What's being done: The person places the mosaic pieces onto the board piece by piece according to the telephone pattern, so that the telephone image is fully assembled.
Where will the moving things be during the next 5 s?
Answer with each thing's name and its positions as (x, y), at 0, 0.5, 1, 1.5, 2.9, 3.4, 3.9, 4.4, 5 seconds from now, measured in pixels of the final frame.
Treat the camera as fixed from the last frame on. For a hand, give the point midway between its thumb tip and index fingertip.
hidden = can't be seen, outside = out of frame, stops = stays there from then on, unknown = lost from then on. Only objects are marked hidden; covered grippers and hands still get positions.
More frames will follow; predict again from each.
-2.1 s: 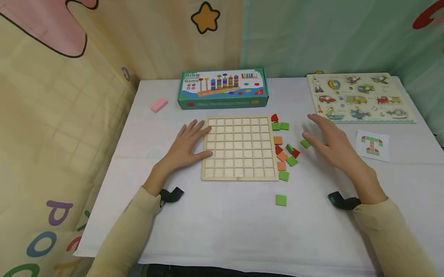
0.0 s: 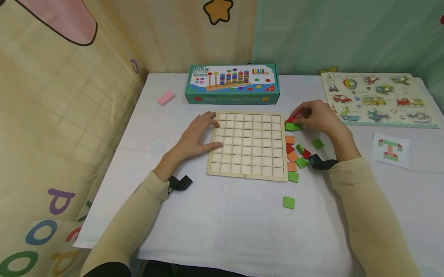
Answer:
red quarter-circle tile: (292, 119) (292, 119) (271, 124) stops
green square tile: (298, 127) (298, 127) hidden hidden (298, 124) (288, 113) (257, 119) (258, 125) (259, 124)
right hand: (293, 119) (292, 120) (272, 121) (268, 122) (299, 121) (288, 109) (259, 116) (261, 118) (287, 126)

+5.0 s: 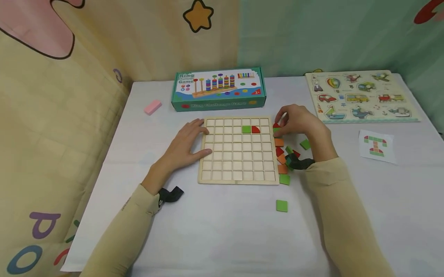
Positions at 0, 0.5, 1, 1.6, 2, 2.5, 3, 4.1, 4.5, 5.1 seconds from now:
green square tile: (277, 132) (278, 131) (262, 133) (256, 138) stops
red quarter-circle tile: (275, 125) (275, 125) (275, 125) (275, 125) (275, 125) (275, 125) (280, 129) (280, 122) (241, 122) (222, 129)
right hand: (276, 129) (277, 128) (260, 130) (256, 132) (256, 128) (275, 116) (278, 125) (278, 120) (241, 120) (220, 126)

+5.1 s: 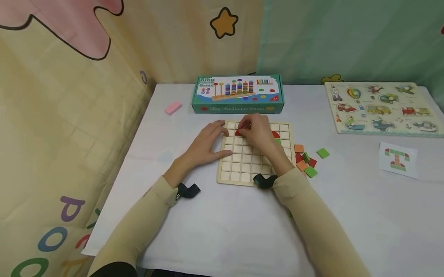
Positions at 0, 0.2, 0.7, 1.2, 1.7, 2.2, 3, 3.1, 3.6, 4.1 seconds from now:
green square tile: (306, 158) (306, 158) (306, 158) (306, 158) (299, 147) (264, 131) (257, 133) stops
right hand: (237, 129) (236, 131) (263, 130) (300, 151) (296, 143) (265, 127) (258, 132) (258, 133) (277, 129) (297, 147)

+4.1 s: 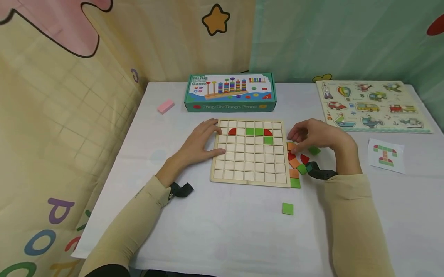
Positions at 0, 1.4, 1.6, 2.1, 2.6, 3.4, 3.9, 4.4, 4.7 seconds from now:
orange square tile: (292, 145) (254, 139) (250, 139) stops
right hand: (289, 145) (251, 140) (249, 140) (249, 142) (250, 141) (278, 126) (304, 139) (316, 152) (311, 151)

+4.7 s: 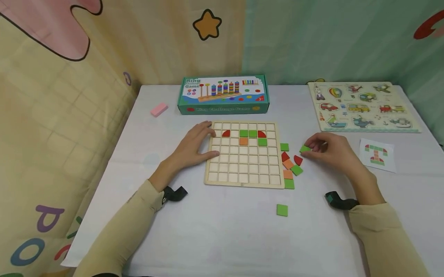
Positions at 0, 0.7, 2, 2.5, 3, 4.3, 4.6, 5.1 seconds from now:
green square tile: (305, 149) (293, 138) (225, 140) stops
right hand: (304, 151) (291, 139) (222, 137) (224, 137) (229, 130) (285, 144) stops

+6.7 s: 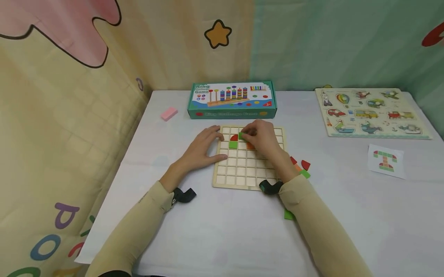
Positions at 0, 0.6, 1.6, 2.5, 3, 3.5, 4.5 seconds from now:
red quarter-circle tile: (306, 165) (306, 165) (306, 165) (306, 164) (305, 163) (300, 153) (241, 163)
right hand: (240, 134) (246, 132) (276, 137) (305, 164) (305, 163) (297, 152) (239, 162)

